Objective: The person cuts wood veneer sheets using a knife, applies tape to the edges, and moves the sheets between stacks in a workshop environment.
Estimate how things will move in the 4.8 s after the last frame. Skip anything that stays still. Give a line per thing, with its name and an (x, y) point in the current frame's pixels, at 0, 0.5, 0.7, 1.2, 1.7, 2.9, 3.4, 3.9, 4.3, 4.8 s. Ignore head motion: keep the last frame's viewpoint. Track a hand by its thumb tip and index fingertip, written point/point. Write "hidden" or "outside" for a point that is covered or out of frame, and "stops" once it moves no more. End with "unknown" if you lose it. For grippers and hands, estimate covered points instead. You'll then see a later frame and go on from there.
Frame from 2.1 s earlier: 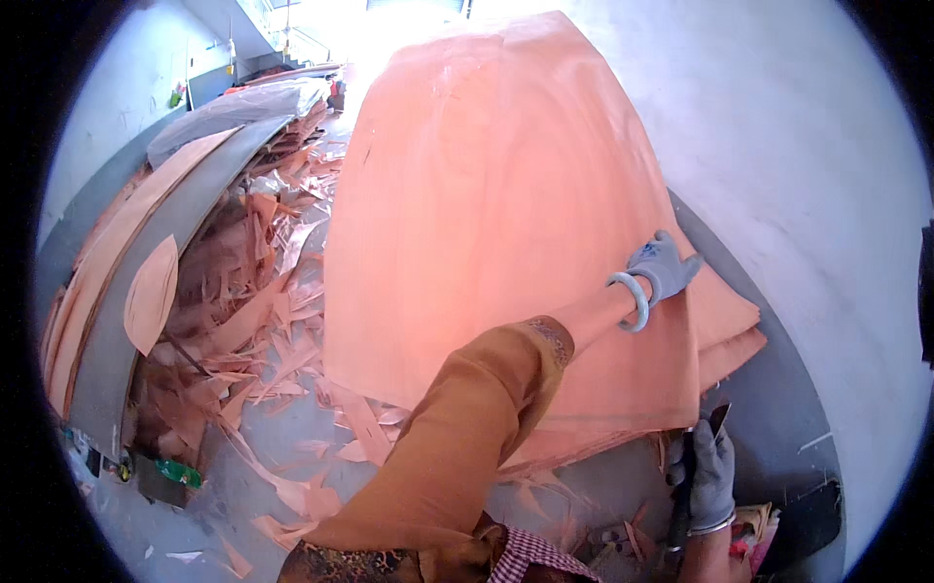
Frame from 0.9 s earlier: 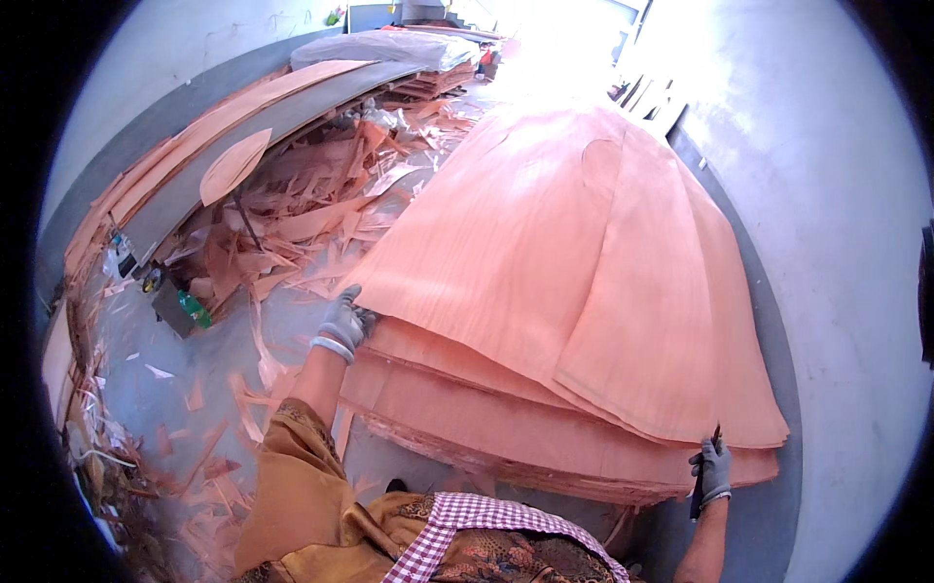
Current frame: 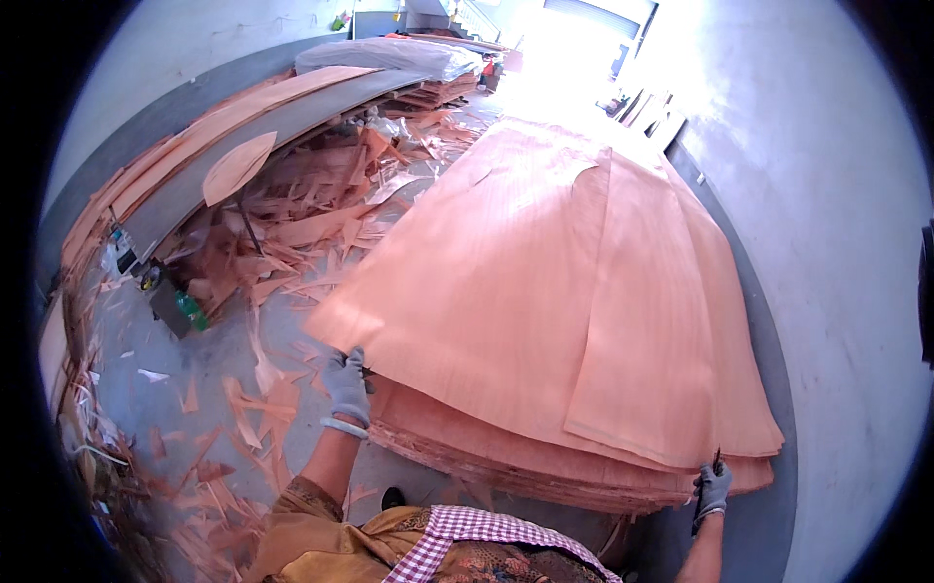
black utility knife: (717, 465) (738, 426) (733, 421) (740, 428) (729, 427) (711, 451) (745, 480) (735, 464) (724, 446) (425, 290)
long blue rod with black handle: (698, 503) (726, 464) (722, 466) (727, 467) (720, 472) (704, 454) (739, 464) (770, 398) (681, 258) (355, 168)
large pink veneer sheet: (540, 284) (546, 281) (541, 287) (553, 292) (565, 314) (573, 271) (578, 281) (547, 200) stops
left hand: (358, 343)/(355, 354) (376, 331)/(384, 343) (372, 338)/(377, 347) (379, 337)/(381, 347) (369, 335)/(363, 342) (491, 405)/(514, 383) (484, 401)/(505, 385) (480, 401)/(505, 387) (496, 414)/(513, 390) (251, 450)/(256, 438)
right hand: (704, 465)/(708, 469) (726, 424)/(728, 427) (722, 419)/(724, 427) (727, 426)/(728, 431) (720, 427)/(720, 433) (696, 455)/(699, 461) (732, 481)/(734, 483) (763, 543)/(767, 538) (708, 450)/(708, 451) (408, 296)/(409, 300)

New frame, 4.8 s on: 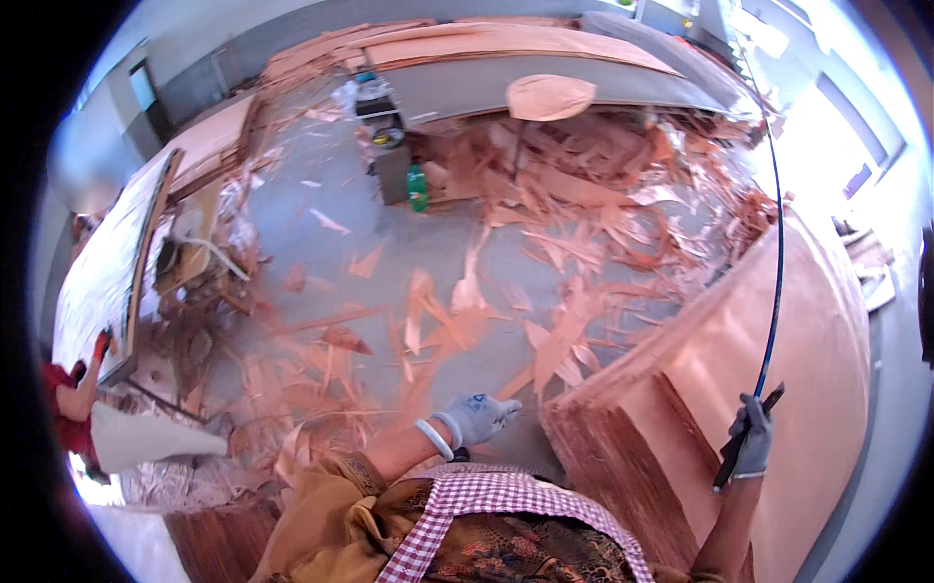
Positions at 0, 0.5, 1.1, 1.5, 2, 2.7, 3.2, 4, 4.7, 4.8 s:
black utility knife: (768, 404) (652, 207) (507, 135) (451, 152) (538, 141) (509, 179) (381, 92) (355, 68) (408, 72) (407, 73)
long blue rod with black handle: (779, 262) (626, 129) (516, 89) (460, 97) (470, 98) (449, 93) (400, 66) (367, 56) (402, 38) (401, 39)
leaf-shaped veneer offcut: (550, 96) (550, 96) (550, 96) (550, 96) (558, 111) (491, 260) (491, 260) hidden hidden hidden
wide cracked veneer sheet: (518, 47) (518, 47) (518, 47) (518, 47) (518, 47) (518, 47) (518, 47) (518, 47) (484, 84) (484, 84)
left hand: (512, 421)/(516, 408) (392, 337)/(399, 321) (387, 213)/(396, 215) (402, 157)/(408, 169) (385, 170)/(384, 180) (348, 166)/(340, 170) (304, 152)/(298, 155) (300, 100)/(295, 104) (326, 71)/(322, 74) (328, 70)/(324, 74)
right hand: (755, 399)/(748, 398) (638, 206)/(633, 211) (491, 135)/(490, 141) (445, 153)/(440, 161) (534, 133)/(533, 131) (509, 185)/(503, 189) (374, 94)/(370, 94) (350, 69)/(350, 71) (401, 74)/(403, 76) (401, 74)/(403, 76)

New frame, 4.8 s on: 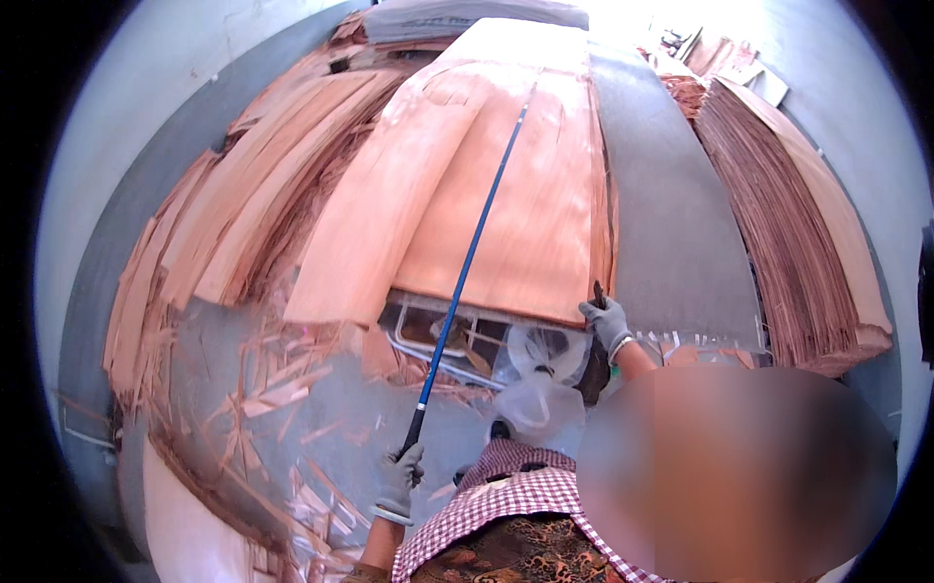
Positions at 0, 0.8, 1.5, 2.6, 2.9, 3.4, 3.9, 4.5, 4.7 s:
black utility knife: (600, 299) (465, 197) (493, 291) (666, 284) (688, 300) (716, 364) (701, 386) (659, 405) (737, 411)
long blue rod with black handle: (479, 233) (473, 178) (447, 358) (672, 346) (684, 361) (704, 414) (682, 430) (661, 345) (737, 346)
wide cracked veneer sheet: (518, 194) (521, 177) (493, 165) (467, 151) (488, 162) (517, 173) (498, 167) (491, 166) (535, 179)
narrow veneer sheet: (384, 189) (384, 189) (384, 189) (451, 205) (510, 219) (545, 231) (560, 221) (590, 209) (599, 219)
left hand: (421, 444)/(418, 455) (439, 342)/(437, 347) (474, 338)/(481, 354) (290, 298)/(317, 297) (303, 299)/(314, 294) (309, 328)/(320, 323) (322, 290)/(332, 284) (388, 266)/(399, 264) (372, 262)/(383, 261)
right hand: (581, 308)/(588, 309) (445, 211)/(454, 214) (479, 285)/(477, 291) (657, 273)/(653, 283) (670, 307)/(671, 308) (699, 368)/(701, 365) (685, 383)/(687, 383) (666, 399)/(672, 401) (722, 410)/(721, 412)

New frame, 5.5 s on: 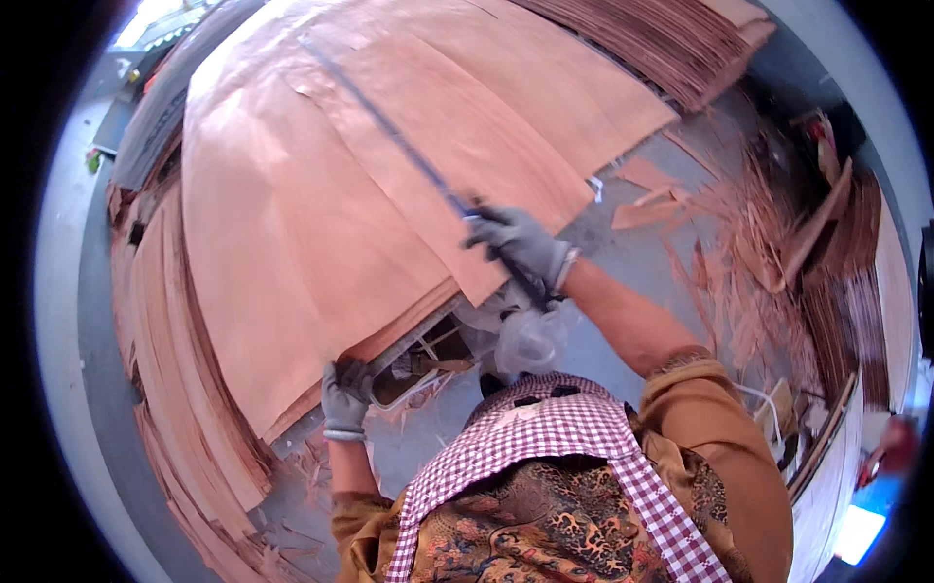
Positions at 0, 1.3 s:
black utility knife: (486, 226) (582, 337)
long blue rod with black handle: (409, 150) (309, 249)
wide cracked veneer sheet: (372, 175) (361, 250)
translucent plastic bag: (528, 341) (539, 325)
left hand: (327, 365)/(346, 358) (500, 321)/(502, 316)
right hand: (483, 232)/(480, 238) (571, 343)/(560, 340)

